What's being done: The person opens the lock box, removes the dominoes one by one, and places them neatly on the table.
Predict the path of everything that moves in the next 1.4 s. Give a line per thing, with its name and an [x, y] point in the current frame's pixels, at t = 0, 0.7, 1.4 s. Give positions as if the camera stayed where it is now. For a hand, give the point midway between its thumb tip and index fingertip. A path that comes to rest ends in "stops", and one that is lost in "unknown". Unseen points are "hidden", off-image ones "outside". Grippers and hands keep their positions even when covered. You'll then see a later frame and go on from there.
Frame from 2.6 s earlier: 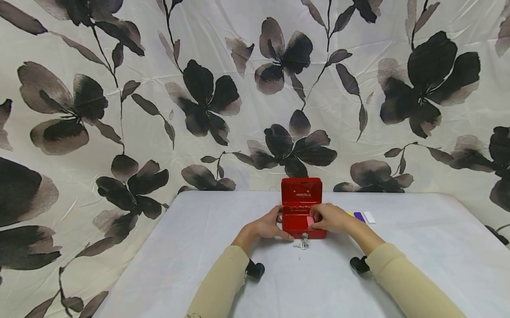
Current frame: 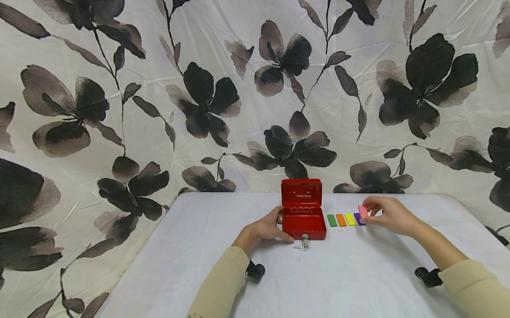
pink domino: [363, 212] [380, 214] [378, 217]
right hand: [352, 215] [369, 216] [368, 218]

